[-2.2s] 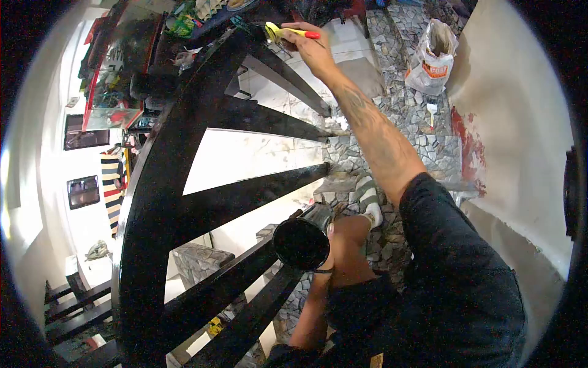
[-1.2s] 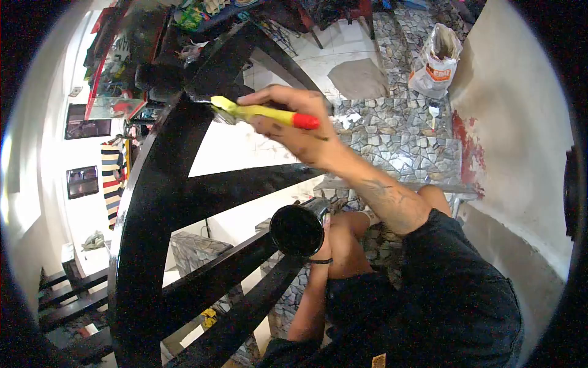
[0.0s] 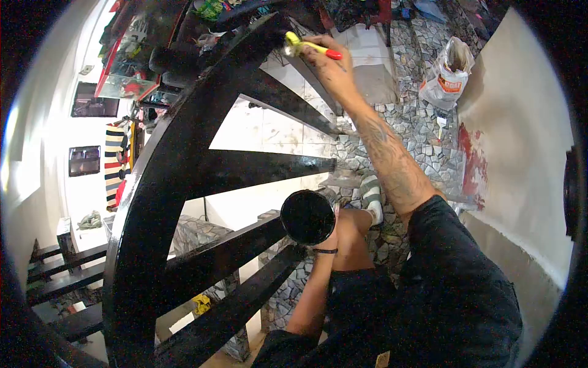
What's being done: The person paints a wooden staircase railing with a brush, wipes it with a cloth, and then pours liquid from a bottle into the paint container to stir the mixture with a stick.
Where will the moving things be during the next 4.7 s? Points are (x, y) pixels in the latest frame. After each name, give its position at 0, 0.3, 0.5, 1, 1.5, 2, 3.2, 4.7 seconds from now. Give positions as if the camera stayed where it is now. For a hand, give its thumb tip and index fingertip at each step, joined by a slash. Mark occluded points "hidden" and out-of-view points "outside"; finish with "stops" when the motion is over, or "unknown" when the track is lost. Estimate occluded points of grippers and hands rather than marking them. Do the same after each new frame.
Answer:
yellow paintbrush with red tip: (301, 46) (259, 93) (240, 145) (295, 148) (280, 63) (226, 149) (199, 249) outside
metal cup of black paint: (309, 216) (308, 214) (302, 219) (307, 217) (306, 215) (301, 218) (320, 212) outside
left hand: (337, 207)/(322, 197) (336, 207)/(313, 199) (332, 208)/(310, 202) (333, 212)/(315, 203) (330, 210)/(311, 206) (329, 208)/(310, 205) (356, 213)/(328, 209) (387, 1)/(366, 5)
right hand: (303, 50)/(302, 44) (262, 104)/(264, 88) (253, 159)/(246, 133) (348, 162)/(313, 136) (297, 58)/(286, 52) (232, 176)/(223, 159) (206, 264)/(199, 244) unknown

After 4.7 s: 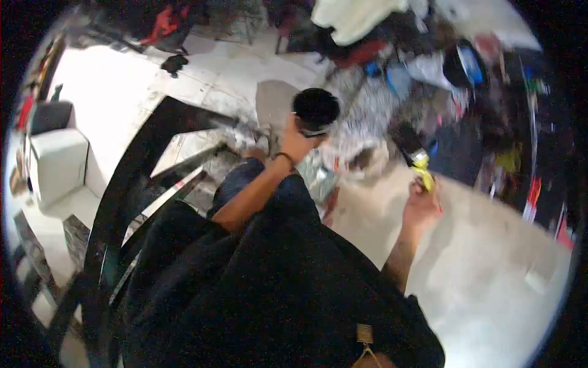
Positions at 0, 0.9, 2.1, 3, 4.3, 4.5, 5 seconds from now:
yellow paintbrush with red tip: (421, 168) outside (37, 94) hidden hidden hidden hidden
metal cup of black paint: (315, 111) (204, 23) (58, 114) (33, 103) hidden hidden (28, 121)
left hand: (323, 137)/(306, 115) (212, 25)/(200, 31) (60, 105)/(57, 122) (35, 97)/(34, 102) unknown
right hand: (437, 191)/(433, 175) outside unknown

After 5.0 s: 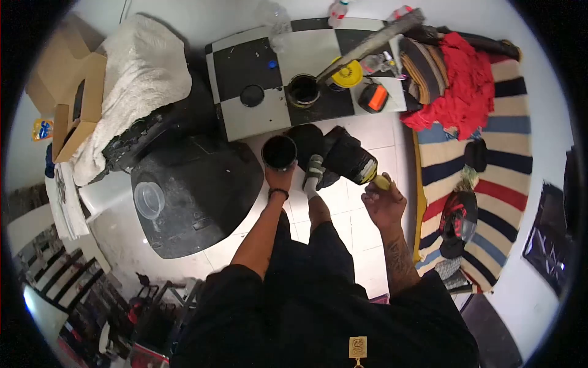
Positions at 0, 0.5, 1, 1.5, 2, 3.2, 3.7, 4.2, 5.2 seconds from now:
yellow paintbrush with red tip: (370, 175) (293, 106) (264, 98) stops
metal cup of black paint: (279, 154) (235, 124) (242, 138) (241, 134) (262, 157) (293, 120) (295, 122) (301, 121) (259, 143)
small clear plastic bottle: (372, 63) hidden hidden hidden (373, 63) (329, 130) (312, 131) (315, 130) (335, 98)
left hand: (297, 162)/(278, 154) (254, 116)/(238, 126) (259, 125)/(245, 132) (262, 131)/(254, 134) (271, 161)/(269, 153) (297, 125)/(279, 108) (298, 125)/(282, 109) (304, 124)/(286, 106) (271, 143)/(265, 133)
right hand: (395, 183)/(385, 173) (320, 112)/(309, 108) (278, 98)/(275, 98) (323, 131)/(323, 131) (366, 66)/(382, 55) (325, 141)/(331, 116) (313, 144)/(315, 120) (317, 144)/(318, 117) (328, 98)/(348, 93)

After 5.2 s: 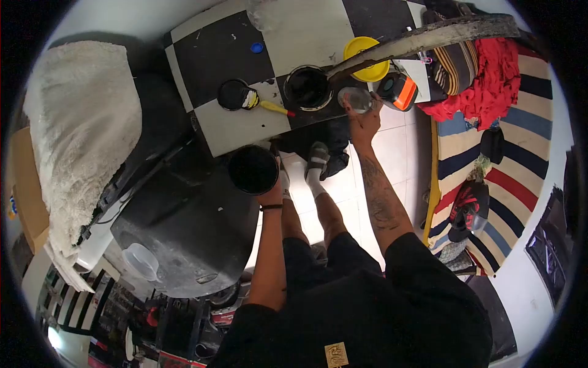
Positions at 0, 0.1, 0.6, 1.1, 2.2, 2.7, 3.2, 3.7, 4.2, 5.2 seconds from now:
metal cup of black paint: (254, 169) (257, 167) (257, 162) (271, 150) (270, 123) (272, 114) (275, 112) stops
long flat wooden stick: (418, 40) (418, 40) (418, 40) (442, 78) (485, 136) (488, 126) (496, 139) (496, 149) (495, 150) (494, 161)
left hand: (270, 170)/(259, 153) (276, 169)/(266, 152) (273, 163)/(259, 148) (278, 156)/(260, 140) (273, 139)/(247, 120) (272, 131)/(249, 111) (276, 129)/(251, 108) (278, 131)/(251, 110) stops
right hand: (345, 103)/(372, 94) (344, 103)/(371, 90) (424, 65)/(422, 57) (364, 88)/(366, 78) (414, 122)/(413, 109) (426, 116)/(424, 98) (437, 119)/(433, 106) (437, 128)/(434, 114) (431, 130)/(429, 115) (439, 140)/(438, 123)

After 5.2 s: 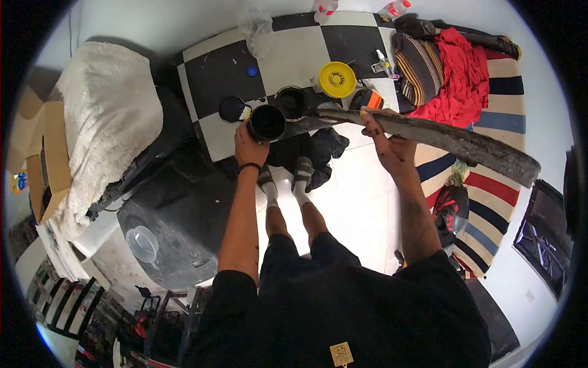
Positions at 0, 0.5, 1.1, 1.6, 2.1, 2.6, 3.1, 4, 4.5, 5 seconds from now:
metal cup of black paint: (266, 123) (270, 119) (294, 120) (296, 148) (246, 252) (232, 289) (280, 286) (281, 288) (267, 295) (263, 289)
long flat wooden stick: (424, 132) (427, 132) (454, 190) (498, 314) outside hidden hidden hidden hidden hidden
left hand: (265, 138)/(248, 121) (271, 134)/(253, 115) (290, 129)/(276, 105) (292, 166)/(270, 138) (252, 261)/(208, 246) (251, 297)/(195, 278) (294, 296)/(246, 273) (297, 296)/(247, 276) (284, 303)/(231, 282) (279, 298)/(224, 275)
right hand: (368, 119)/(367, 109) (411, 122)/(410, 112) (391, 177)/(393, 148) (423, 318)/(429, 304) outside unknown

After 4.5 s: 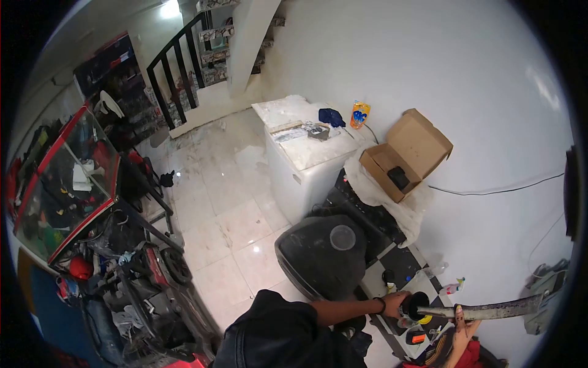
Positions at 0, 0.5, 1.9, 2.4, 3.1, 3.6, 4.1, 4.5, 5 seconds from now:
metal cup of black paint: (415, 306) (412, 306) (413, 306) (412, 298) (408, 293) (403, 290) (387, 301) (397, 303) (373, 314)
long flat wooden stick: (481, 312) (479, 314) (477, 338) (491, 329) (449, 333) (447, 331) (447, 318) stops
left hand: (401, 320)/(411, 294) (399, 318)/(411, 291) (402, 315)/(413, 296) (402, 310)/(412, 293) (407, 302)/(409, 287) (405, 299)/(405, 285) (390, 307)/(391, 297) (401, 307)/(400, 291) (377, 314)/(375, 302)
right hand: (461, 310)/(474, 303) (460, 312)/(474, 305) (460, 328)/(462, 321) (491, 322)/(491, 320) (464, 333)/(463, 331) (457, 326)/(455, 326) (441, 309)/(441, 307) (436, 312)/(435, 312) (388, 296)/(391, 292)

